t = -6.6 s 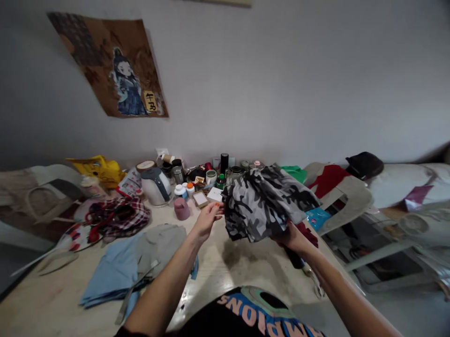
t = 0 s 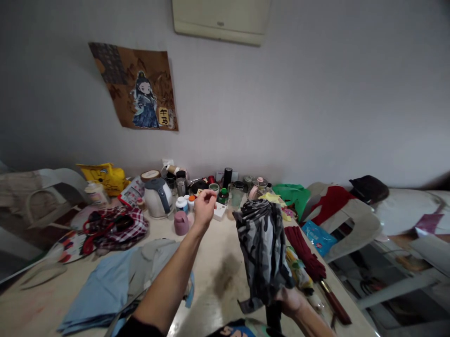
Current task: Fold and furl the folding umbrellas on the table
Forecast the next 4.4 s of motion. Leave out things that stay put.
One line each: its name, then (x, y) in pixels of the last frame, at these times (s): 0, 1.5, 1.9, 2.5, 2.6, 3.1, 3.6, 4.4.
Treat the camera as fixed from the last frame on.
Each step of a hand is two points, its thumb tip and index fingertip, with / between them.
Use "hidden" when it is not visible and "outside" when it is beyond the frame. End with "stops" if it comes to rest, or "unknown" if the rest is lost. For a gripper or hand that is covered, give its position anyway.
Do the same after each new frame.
grey camouflage folding umbrella: (262, 253) hidden (257, 235) (250, 242) (249, 244) (246, 239) (245, 233) (249, 234)
left hand: (224, 197)/(220, 197) (233, 198)/(230, 202) (248, 223)/(226, 204) (246, 237)/(246, 233) (244, 237)/(243, 234) (239, 231)/(251, 223) (248, 219)/(246, 220) (260, 240)/(258, 235)

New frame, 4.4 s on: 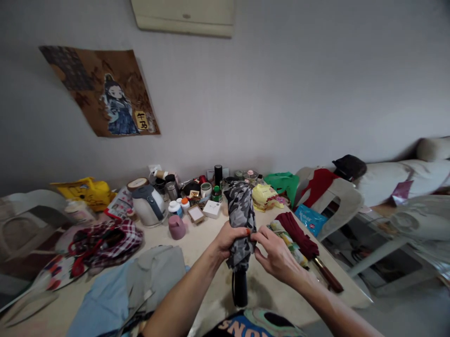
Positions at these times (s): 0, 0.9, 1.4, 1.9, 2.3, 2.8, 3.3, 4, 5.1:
grey camouflage folding umbrella: (240, 227) (255, 245) (256, 234) (266, 247) (263, 242) (264, 240) (243, 227) (241, 228) (254, 219)
left hand: (250, 232)/(249, 227) (257, 263)/(258, 251) (257, 252)/(256, 238) (269, 278)/(271, 258) (264, 264)/(259, 241) (267, 266)/(265, 242) (248, 248)/(249, 242) (248, 246)/(245, 235) (244, 236)/(241, 212)
right hand: (258, 246)/(250, 242) (259, 235)/(264, 227) (273, 224)/(270, 211) unknown

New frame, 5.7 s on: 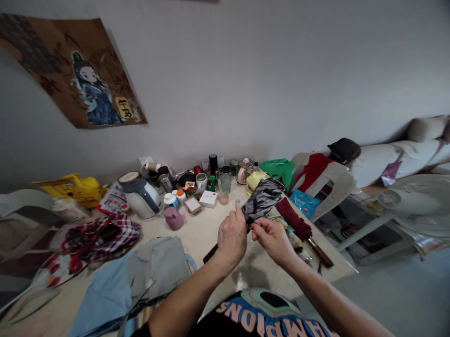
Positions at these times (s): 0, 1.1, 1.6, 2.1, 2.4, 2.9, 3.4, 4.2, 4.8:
grey camouflage folding umbrella: (253, 208) (269, 215) (295, 220) (291, 220) (287, 217) (292, 218) stops
grey umbrella with black lining and wooden handle: (159, 268) (159, 268) (159, 268) (159, 268) (159, 268) (159, 268) (156, 269) (220, 259) (232, 230)
left hand: (237, 223)/(238, 208) (247, 235)/(244, 225) (204, 242)/(202, 238) (178, 253)/(175, 251) (169, 273)/(159, 267) (151, 309)/(136, 299) (145, 292)/(140, 287) (228, 224)/(230, 217) (224, 201)/(224, 194)
right hand: (251, 224)/(255, 237) (278, 238)/(278, 226) (307, 241)/(306, 229) (305, 242)/(306, 232) (288, 230)/(290, 220) (255, 242)/(251, 234) (253, 248)/(250, 240) (245, 229)/(242, 221) (272, 230)/(269, 223)

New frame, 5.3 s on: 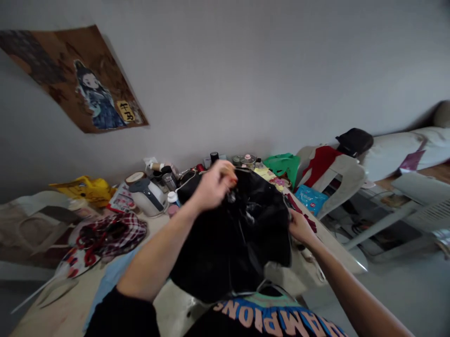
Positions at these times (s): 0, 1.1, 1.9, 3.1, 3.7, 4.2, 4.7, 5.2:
grey umbrella with black lining and wooden handle: (236, 229) (235, 247) (241, 243) (249, 243) (249, 222) (250, 231) (256, 237) (242, 234)
left hand: (230, 177)/(225, 171) (242, 201)/(242, 193) (226, 238)/(228, 218) (236, 223)/(237, 208) (200, 202)/(201, 195) (229, 234)/(215, 197) (255, 217)/(244, 187) (236, 205)/(236, 194)
right hand: (282, 220)/(279, 216) (237, 223)/(236, 216) (257, 237)/(254, 213) (251, 204)/(252, 208) (246, 171)/(253, 177) (242, 182)/(248, 188) (234, 196)/(238, 198) (268, 235)/(258, 221)

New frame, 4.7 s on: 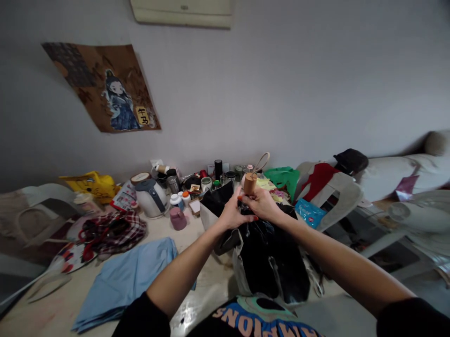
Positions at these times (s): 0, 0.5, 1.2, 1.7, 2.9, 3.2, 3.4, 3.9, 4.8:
grey umbrella with black lining and wooden handle: (257, 239) (243, 235) (240, 245) (235, 237) (246, 244) (246, 242) (240, 236) (239, 227) (240, 232)
left hand: (256, 219)/(248, 191) (240, 207)/(240, 197) (251, 221)/(249, 216) (234, 227)/(231, 224) (245, 238)/(243, 228) (246, 238)/(242, 231) (235, 231)/(231, 233) (240, 238)/(236, 239) (242, 257)/(242, 258)
right hand: (240, 196)/(243, 199) (269, 234)/(260, 221) (252, 220)/(248, 219) (282, 226)/(279, 216) (251, 237)/(249, 235) (249, 242)/(241, 222) (284, 219)/(281, 210) (273, 223)/(271, 224) (282, 215)/(278, 216)

